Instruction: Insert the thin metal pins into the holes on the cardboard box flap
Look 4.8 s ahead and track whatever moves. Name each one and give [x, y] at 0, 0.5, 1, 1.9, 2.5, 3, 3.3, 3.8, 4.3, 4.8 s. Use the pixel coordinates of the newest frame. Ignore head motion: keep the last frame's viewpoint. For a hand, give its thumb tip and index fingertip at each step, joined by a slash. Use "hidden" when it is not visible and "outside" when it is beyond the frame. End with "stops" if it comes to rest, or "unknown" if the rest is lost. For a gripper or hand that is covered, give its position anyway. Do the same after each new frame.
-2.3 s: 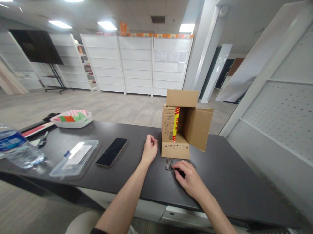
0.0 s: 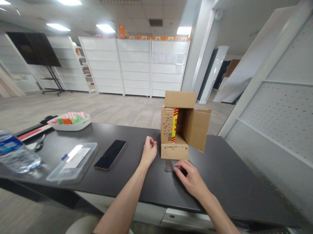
thin metal pin: [174, 166] [179, 150] [179, 147] stops
right hand: [177, 169]/[175, 170] [180, 152]/[179, 148] [180, 149]/[180, 148] [181, 149]/[180, 148] stops

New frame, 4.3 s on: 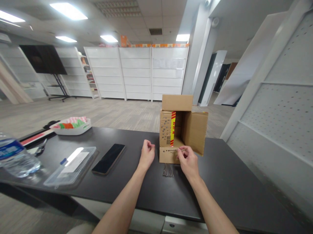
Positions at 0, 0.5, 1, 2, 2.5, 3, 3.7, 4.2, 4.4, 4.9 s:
thin metal pin: [178, 150] [178, 150] [178, 150] [175, 152] [176, 159] [174, 169] [173, 171] stops
right hand: [178, 150]/[179, 150] [179, 150]/[180, 151] [179, 150]/[180, 151] [177, 153]/[175, 153] [179, 162]/[180, 166] [177, 172]/[179, 177] [176, 176]/[173, 177] stops

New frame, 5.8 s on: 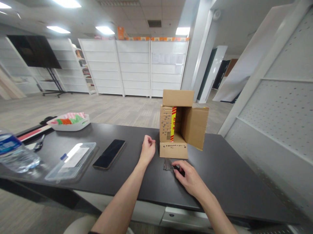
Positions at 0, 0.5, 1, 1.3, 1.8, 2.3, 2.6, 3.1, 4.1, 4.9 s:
thin metal pin: hidden hidden hidden hidden hidden hidden hidden hidden [164, 161] [166, 147]
right hand: [177, 170]/[172, 167] [177, 170]/[172, 166] [177, 170]/[171, 166] [176, 170]/[172, 165] [166, 168]/[163, 162] [164, 169]/[163, 163] [164, 170]/[162, 163] [164, 171]/[162, 164] [165, 162]/[162, 162] [169, 149]/[166, 152]

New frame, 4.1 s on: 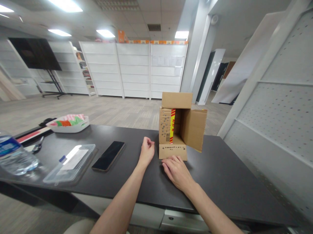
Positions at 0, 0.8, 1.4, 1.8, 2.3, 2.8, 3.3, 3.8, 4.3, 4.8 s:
thin metal pin: [163, 163] [166, 149] [169, 144] [168, 145] [167, 145] [165, 146] stops
right hand: [165, 164]/[162, 164] [168, 151]/[165, 154] [172, 144]/[167, 146] [171, 145]/[167, 146] [169, 146]/[165, 146] [167, 147]/[165, 148] stops

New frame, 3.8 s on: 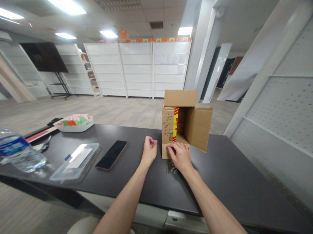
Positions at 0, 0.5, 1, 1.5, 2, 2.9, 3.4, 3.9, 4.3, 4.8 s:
right hand: [169, 148]/[169, 149] [170, 147]/[169, 149] [171, 148]/[169, 149] [172, 152]/[170, 151] [166, 170]/[166, 164] [166, 172]/[166, 166] [166, 170]/[166, 166] [165, 172]/[166, 165] [167, 167]/[166, 166] [170, 159]/[169, 161]

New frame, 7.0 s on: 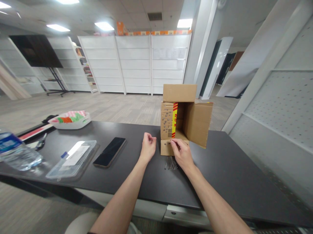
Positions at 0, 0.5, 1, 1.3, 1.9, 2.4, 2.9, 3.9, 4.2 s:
right hand: [172, 142]/[169, 142] [171, 144]/[169, 143] [171, 144]/[169, 144] [171, 144]/[169, 143] [170, 144]/[169, 144] [170, 144]/[169, 144] [171, 144]/[170, 145] [171, 160]/[168, 160] [169, 164]/[165, 166]

